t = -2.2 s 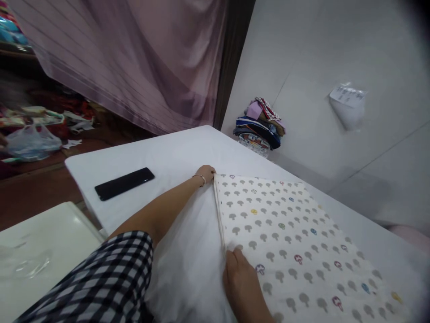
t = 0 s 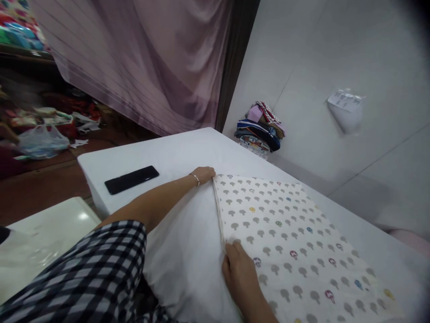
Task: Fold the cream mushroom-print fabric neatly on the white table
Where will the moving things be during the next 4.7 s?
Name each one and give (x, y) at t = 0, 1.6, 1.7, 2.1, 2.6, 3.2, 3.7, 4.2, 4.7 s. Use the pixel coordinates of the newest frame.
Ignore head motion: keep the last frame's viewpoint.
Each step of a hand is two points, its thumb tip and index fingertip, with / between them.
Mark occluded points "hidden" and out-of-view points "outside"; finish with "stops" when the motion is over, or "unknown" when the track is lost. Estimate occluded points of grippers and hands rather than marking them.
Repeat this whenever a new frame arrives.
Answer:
cream mushroom-print fabric: (293, 240) (292, 241) (292, 243) (291, 241) (292, 241) (284, 239) (279, 230) (276, 227) (274, 226)
left hand: (211, 176)/(214, 178) (218, 189)/(214, 192) (219, 188)/(214, 191) (223, 191)/(213, 196) (223, 194)/(217, 199) unknown
right hand: (230, 257)/(224, 251) (230, 257)/(227, 256) (231, 257)/(226, 256) (230, 256)/(226, 252) (232, 257)/(226, 253) (230, 258)/(224, 253) (225, 259)/(225, 249) (231, 292)/(232, 281) outside/(333, 314)

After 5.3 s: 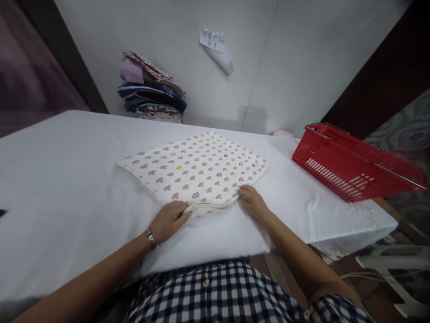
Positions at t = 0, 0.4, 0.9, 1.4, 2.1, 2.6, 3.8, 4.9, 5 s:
left hand: (191, 212)/(189, 218) (192, 214)/(191, 217) (195, 222)/(199, 214) (197, 224)/(200, 221) (198, 220)/(200, 222) (198, 221)/(200, 223) (201, 221)/(200, 225) stops
right hand: (245, 199)/(238, 191) (229, 217)/(222, 210) (215, 226)/(208, 224) (218, 225)/(211, 225) (215, 219)/(209, 217) (213, 219)/(208, 216) (212, 220)/(208, 218) (213, 224)/(211, 225) (213, 224)/(211, 225)

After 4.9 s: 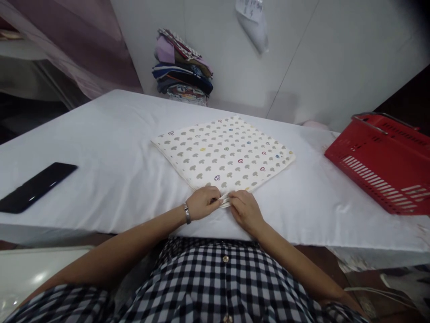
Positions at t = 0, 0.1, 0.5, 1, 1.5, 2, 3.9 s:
left hand: (222, 201)/(219, 205) (223, 200)/(219, 205) (220, 197)/(225, 195) (221, 211)/(228, 202) (207, 200)/(218, 196) (203, 184)/(206, 171) (191, 138)/(188, 135)
right hand: (231, 205)/(229, 205) (231, 205)/(229, 206) (235, 206)/(228, 198) (234, 205)/(229, 201) (232, 210)/(223, 205) (230, 213)/(219, 212) (221, 213)/(217, 209)

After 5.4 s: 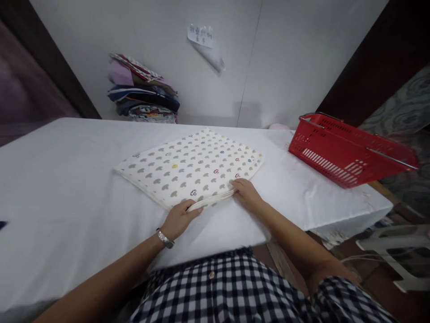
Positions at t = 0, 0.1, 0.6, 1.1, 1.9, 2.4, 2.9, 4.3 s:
left hand: (202, 209)/(199, 212) (202, 209)/(198, 213) (202, 212)/(199, 216) (208, 223)/(206, 219) (210, 189)/(206, 176) stops
right hand: (237, 192)/(230, 184) (238, 191)/(232, 183) (244, 188)/(242, 188) (238, 174)/(237, 174) (226, 168)/(227, 160) (229, 163)/(229, 156) (259, 154)/(260, 156) (259, 156)/(262, 159)

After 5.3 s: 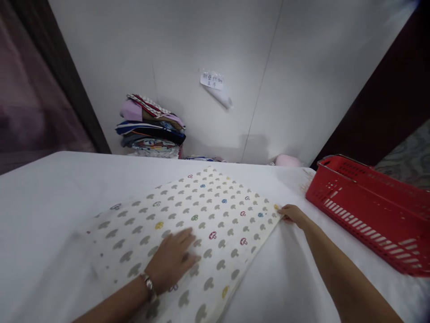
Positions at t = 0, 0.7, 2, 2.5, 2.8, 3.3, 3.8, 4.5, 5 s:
cream mushroom-print fabric: (191, 231) (195, 228) (183, 225) (182, 230) (182, 233) (184, 234) stops
left hand: (196, 254)/(197, 234) (180, 181)/(173, 182) (172, 185)/(165, 183) (245, 275)/(239, 257) (240, 259)/(238, 249) (232, 250)/(230, 252) (235, 251)/(230, 254) (241, 250)/(239, 243) (239, 247)/(240, 243)
right hand: (277, 211)/(281, 211) (276, 211)/(279, 213) (267, 198)/(269, 196) (269, 221)/(271, 216) (259, 230)/(264, 222) (256, 237)/(255, 233) (245, 236)/(243, 236) (244, 240)/(243, 238) (246, 241)/(247, 240)

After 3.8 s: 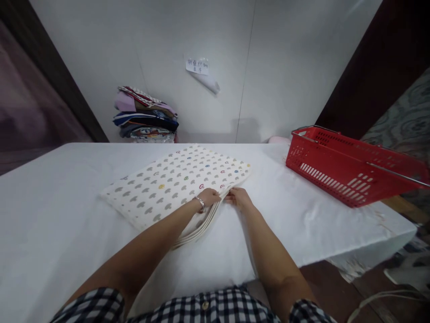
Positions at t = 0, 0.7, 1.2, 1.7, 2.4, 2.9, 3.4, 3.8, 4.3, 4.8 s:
left hand: (220, 200)/(216, 201) (225, 199)/(223, 195) (223, 197)/(224, 196) (224, 199)/(225, 197) (227, 199)/(226, 195) (237, 187)/(230, 183) (234, 189)/(229, 188) (228, 187)/(228, 186) (233, 184)/(230, 185) (230, 175)/(230, 175)
right hand: (228, 190)/(226, 191) (227, 193)/(227, 192) (228, 193)/(229, 192) (228, 190)/(230, 191) (227, 187)/(229, 191) (227, 189)/(227, 189) (227, 193)/(225, 188) (236, 185)/(236, 184) (235, 180)/(235, 181) (236, 181)/(236, 181)

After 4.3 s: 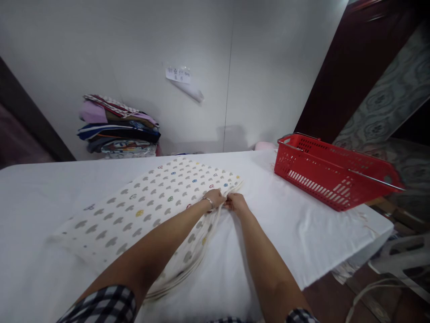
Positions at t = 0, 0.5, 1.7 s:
left hand: (224, 200)/(221, 201) (221, 191)/(221, 190) (224, 198)/(225, 198)

